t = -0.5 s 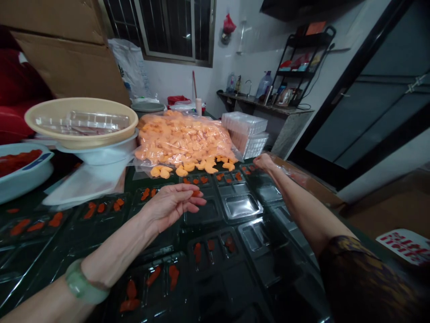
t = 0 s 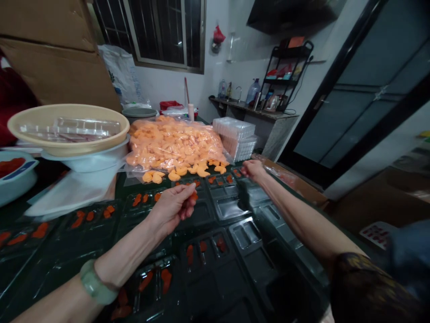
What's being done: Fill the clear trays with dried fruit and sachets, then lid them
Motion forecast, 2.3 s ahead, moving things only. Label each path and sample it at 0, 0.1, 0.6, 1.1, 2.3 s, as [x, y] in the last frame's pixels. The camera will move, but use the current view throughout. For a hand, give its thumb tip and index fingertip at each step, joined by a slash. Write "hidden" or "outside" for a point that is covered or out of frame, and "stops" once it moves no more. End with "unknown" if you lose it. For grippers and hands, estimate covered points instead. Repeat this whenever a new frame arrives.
left hand: [197, 185]/[194, 195] [209, 188]/[204, 198] [219, 230]/[222, 229] [198, 241]/[201, 238] [151, 239]/[156, 235]
right hand: [238, 162]/[237, 168] [230, 170]/[222, 185] [219, 200]/[208, 218] [221, 261]/[205, 239] [277, 176]/[277, 172]

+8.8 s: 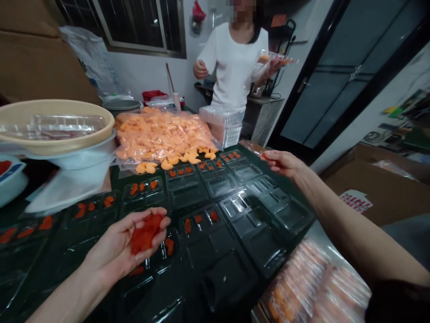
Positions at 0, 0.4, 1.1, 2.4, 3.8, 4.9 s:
handful of orange-red dried fruit strips: [146, 233] [155, 248] [162, 251] [155, 261] [158, 257] [155, 266]
left hand: [149, 217]/[160, 214] [170, 222]/[173, 226] [175, 229]/[181, 224] [173, 242]/[175, 234] [174, 241]/[177, 232] [172, 245]/[174, 241]
right hand: [262, 155]/[265, 156] [260, 176]/[264, 181] [265, 175]/[271, 179] [253, 185]/[255, 183] [273, 178]/[272, 179] [272, 188]/[276, 192]

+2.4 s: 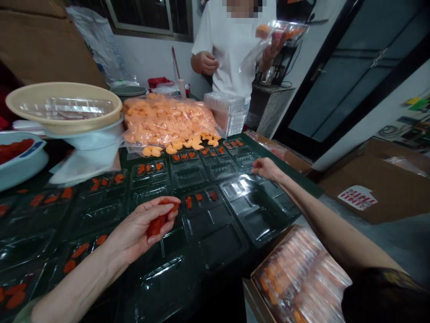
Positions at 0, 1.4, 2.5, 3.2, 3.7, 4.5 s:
handful of orange-red dried fruit strips: [159, 222] [162, 220] [160, 226] [118, 257] [124, 261] [226, 208]
left hand: [175, 208]/[177, 203] [176, 209]/[179, 203] [174, 211]/[176, 209] [136, 238]/[143, 227] [145, 240]/[151, 231] [239, 216]/[236, 216]
right hand: [253, 171]/[255, 169] [273, 165]/[273, 166] [270, 171]/[274, 176] [231, 185]/[232, 186] [237, 181]/[231, 173] [228, 206]/[225, 213]

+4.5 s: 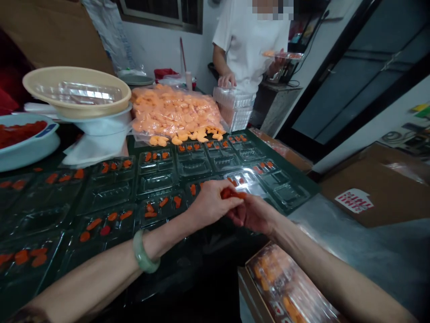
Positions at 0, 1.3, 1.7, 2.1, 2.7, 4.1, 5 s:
handful of orange-red dried fruit strips: [229, 194] [196, 196] [179, 208] [82, 300] outside hidden [26, 215]
left hand: [241, 201]/[239, 201] [208, 181]/[207, 184] [195, 192]/[193, 194] [106, 263]/[113, 253] [115, 313]/[122, 297] unknown
right hand: [231, 192]/[228, 199] [237, 180]/[238, 184] [251, 167]/[258, 170] [247, 164]/[249, 163] [258, 178]/[262, 175] outside [17, 194]/outside

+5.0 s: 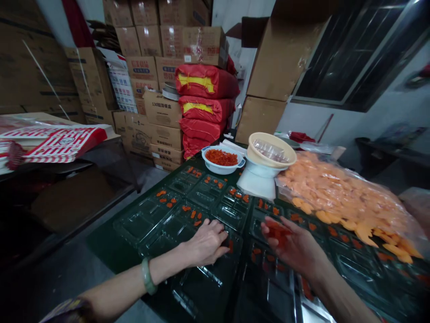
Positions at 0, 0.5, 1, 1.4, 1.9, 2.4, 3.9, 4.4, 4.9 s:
beige plastic basin: [272, 151] [272, 151] [272, 150] [271, 149] [271, 149] [264, 150] [242, 166] [243, 161] [232, 147]
left hand: [228, 252]/[227, 242] [211, 235]/[218, 226] [221, 211]/[224, 209] [231, 197]/[233, 199] [231, 191]/[231, 195] [241, 170]/[245, 170] [249, 174]/[248, 175] [247, 172]/[245, 174] [230, 129]/[231, 131]
right hand: [275, 217]/[269, 216] [241, 142]/[236, 143] unknown

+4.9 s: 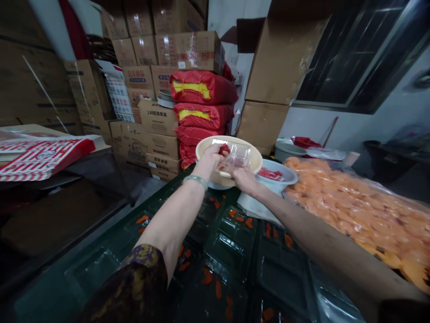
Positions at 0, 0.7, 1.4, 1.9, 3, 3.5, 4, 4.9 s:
handful of red candied cherries: [224, 150] [235, 229] [171, 251] [123, 320] [114, 288] outside outside [128, 305]
single red candied cherry: hidden hidden [183, 222] [187, 188] [116, 250] [116, 250] [112, 253] hidden
left hand: [226, 138]/[228, 140] [234, 209]/[239, 212] [175, 233]/[179, 238] [138, 282]/[141, 290] [125, 259]/[129, 260] [80, 284]/[82, 292] outside/[59, 306] [133, 277]/[139, 280]
right hand: [235, 176]/[230, 176] [228, 239]/[230, 230] [178, 224]/[181, 220] [187, 188]/[186, 187] [127, 256]/[130, 264] unknown

